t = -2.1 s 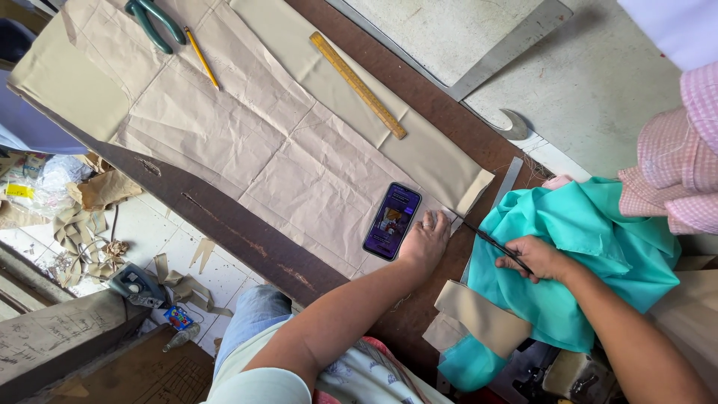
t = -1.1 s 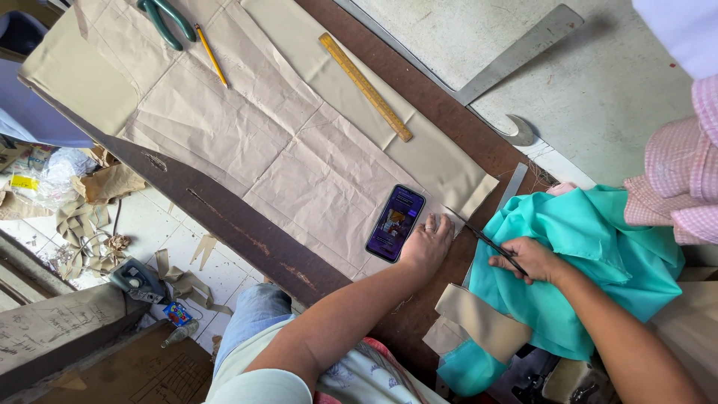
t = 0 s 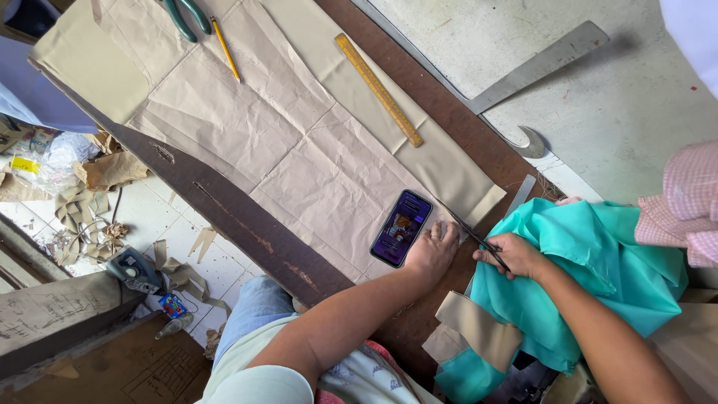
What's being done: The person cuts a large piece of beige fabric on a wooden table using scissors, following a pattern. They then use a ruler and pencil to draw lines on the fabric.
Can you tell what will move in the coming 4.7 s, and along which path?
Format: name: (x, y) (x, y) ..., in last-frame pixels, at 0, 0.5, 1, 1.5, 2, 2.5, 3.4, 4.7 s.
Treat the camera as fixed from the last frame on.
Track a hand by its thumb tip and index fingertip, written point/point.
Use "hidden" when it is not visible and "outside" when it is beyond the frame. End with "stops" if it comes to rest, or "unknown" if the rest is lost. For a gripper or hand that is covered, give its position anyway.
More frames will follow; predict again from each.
black tailor's scissors: (476, 238) (469, 231) (455, 216) (448, 207) (437, 197) (425, 186) (406, 167) (380, 140)
left hand: (441, 253)/(456, 237) (445, 254)/(456, 240) (440, 260)/(455, 244) (380, 179)/(365, 158) (386, 159)/(359, 131) (388, 159)/(359, 129) (385, 156)/(358, 128) (339, 106)/(313, 83)
right hand: (470, 256)/(494, 265) (460, 247)/(483, 255) (449, 237)/(469, 245) (439, 223)/(461, 232) (427, 212)/(451, 221) (417, 201)/(439, 211) (394, 178)/(414, 189) (370, 153)/(393, 160)

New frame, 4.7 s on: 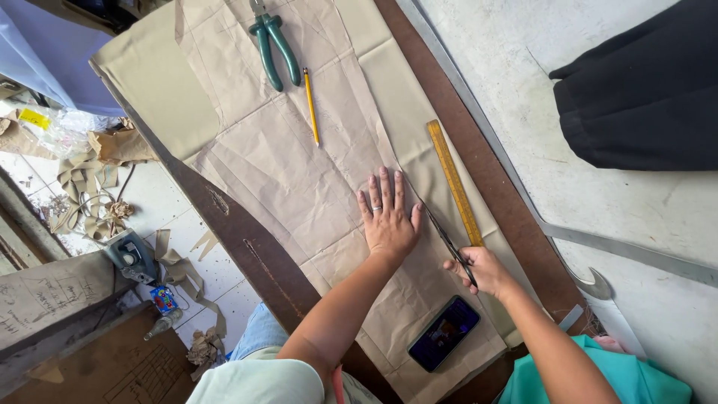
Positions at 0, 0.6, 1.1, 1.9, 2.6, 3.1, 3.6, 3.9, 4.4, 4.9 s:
black tailor's scissors: (451, 248) (435, 225) (424, 211) (413, 200) (405, 184) (396, 163) (390, 150) (387, 140) (383, 129) (376, 108)
left hand: (421, 207)/(398, 173) (416, 205)/(396, 172) (413, 205)/(396, 171) (380, 183)/(369, 147) (381, 139)/(364, 105) (379, 139)/(364, 104) (345, 93)/(328, 57) (341, 56)/(324, 26) (333, 18)/outside (322, 11)/outside
right hand: (438, 260)/(459, 272) (423, 239)/(441, 255) (411, 223)/(427, 239) (402, 215)/(418, 235) (395, 198)/(410, 216) (384, 174)/(397, 194) (377, 161)/(391, 181) (375, 156)/(390, 176) (371, 145)/(386, 164) (364, 123)/(378, 142)

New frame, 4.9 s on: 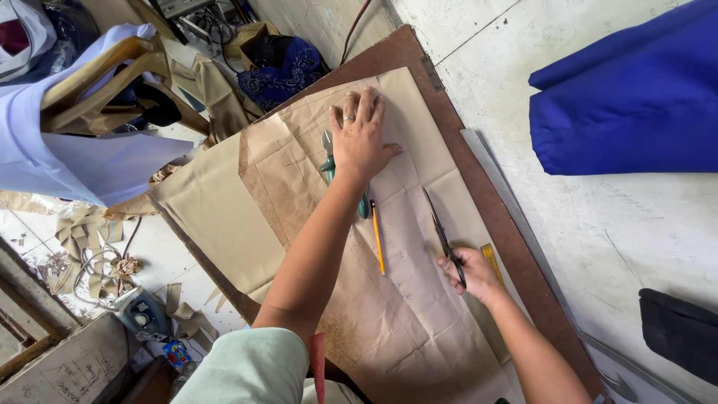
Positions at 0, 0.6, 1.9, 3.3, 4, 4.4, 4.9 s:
black tailor's scissors: (443, 239) (434, 214) (421, 171) (408, 134) (405, 123) (409, 122) (414, 260)
left hand: (398, 152)/(380, 100) (396, 152)/(378, 100) (398, 151)/(377, 95) (397, 151)/(373, 88) (398, 148)/(373, 88) (397, 149)/(371, 88) (403, 146)/(379, 91)
right hand: (434, 257)/(445, 272) (424, 230)/(435, 246) (412, 186)/(424, 204) (397, 149)/(412, 169) (392, 138)/(409, 155) (392, 148)/(411, 163) (399, 295)/(422, 292)

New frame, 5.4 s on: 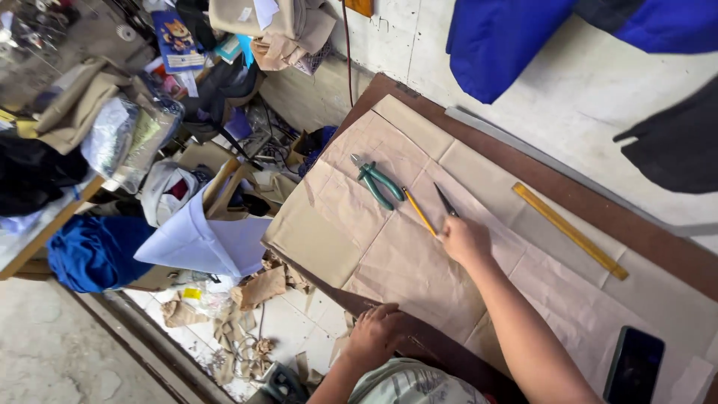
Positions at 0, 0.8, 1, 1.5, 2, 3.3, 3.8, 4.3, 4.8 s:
black tailor's scissors: (451, 210) (458, 222) stops
yellow pencil: (420, 212) (630, 259) (609, 259) (602, 255) (456, 276) (374, 239) (371, 255) stops
yellow-orange ruler: (570, 231) (570, 231) (569, 228) (564, 223) (434, 226) (350, 200) (343, 210) stops
left hand: (400, 336)/(403, 314) (466, 387)/(461, 366) (471, 330)/(460, 297) (379, 309)/(377, 284) (363, 298)/(365, 285) (320, 172)/(326, 173) (314, 176)/(317, 178) (316, 179)/(317, 181) (314, 174)/(310, 177)
right hand: (439, 237)/(448, 236) (632, 250)/(629, 244) (594, 255)/(608, 244) (592, 254)/(596, 241) (456, 264)/(456, 255) (375, 241)/(376, 225) (370, 252)/(375, 241) stops

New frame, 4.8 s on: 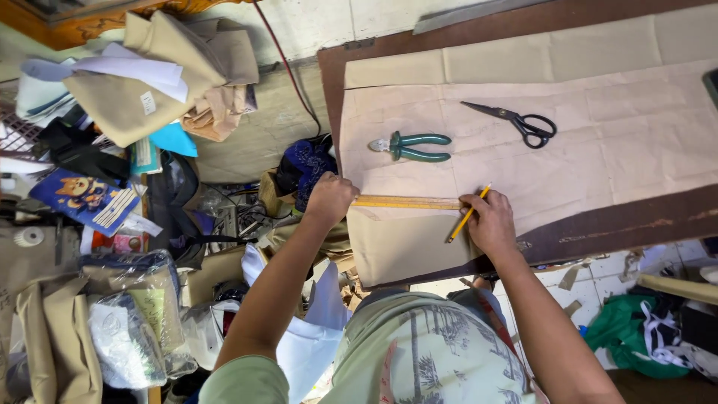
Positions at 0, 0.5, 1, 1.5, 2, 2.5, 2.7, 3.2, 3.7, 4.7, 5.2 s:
yellow pencil: (468, 215) (466, 215) (469, 251) (447, 241) (391, 232) (349, 253) (330, 263) (459, 247) (467, 244) stops
yellow-orange ruler: (407, 202) (410, 203) (423, 203) (424, 203) (424, 203) (422, 202) (425, 201) (422, 204) (451, 206) (463, 208) (487, 219)
left hand: (351, 194)/(350, 201) (368, 205)/(406, 201) (382, 206)/(407, 204) (389, 202)/(416, 207) (389, 199)/(413, 205) (389, 198)/(412, 204) (389, 201)/(412, 205) (389, 206)/(433, 203) (424, 207)/(477, 209) (431, 206)/(486, 214) (453, 205)/(498, 223)
right hand: (464, 211)/(461, 199) (464, 214)/(462, 199) (452, 242)/(458, 240) (442, 242)/(445, 236) (372, 231)/(386, 233) (312, 241)/(315, 228) (309, 254)/(304, 246) (459, 252)/(463, 245) (464, 251)/(471, 243) stops

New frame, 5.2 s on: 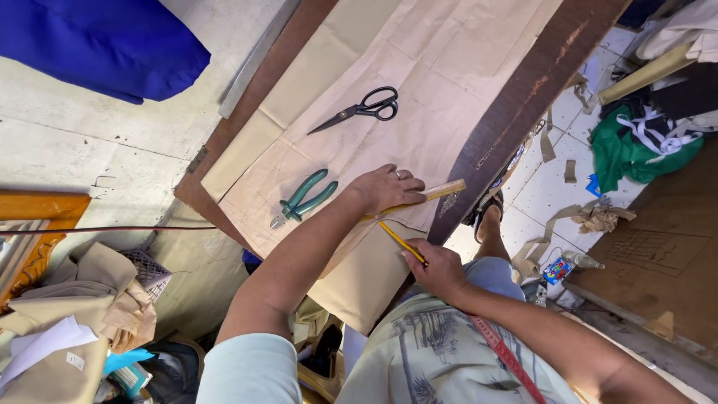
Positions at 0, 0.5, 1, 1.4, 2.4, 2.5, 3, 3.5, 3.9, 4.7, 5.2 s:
yellow-orange ruler: (413, 200) (411, 204) (408, 211) (406, 211) (403, 208) (404, 208) (405, 212) (404, 214) (402, 214) (412, 216) (413, 219)
left hand: (377, 214)/(421, 198) (380, 215)/(392, 202) (380, 213)/(386, 207) (377, 218)/(380, 211) (377, 218)/(386, 213) (377, 218)/(386, 212) (378, 215)/(395, 213) (382, 214)/(395, 216) (386, 214)/(396, 215) (406, 216)/(414, 219) (407, 218)/(416, 223)
right hand: (405, 251)/(405, 241) (422, 259)/(417, 245) (414, 258)/(413, 248) (415, 257)/(413, 249) (416, 251)/(416, 248) (418, 251)/(418, 252) (418, 255)/(414, 261) (425, 256)/(419, 266) (427, 257)/(423, 269) (421, 260)/(416, 263) (416, 264)/(409, 271)

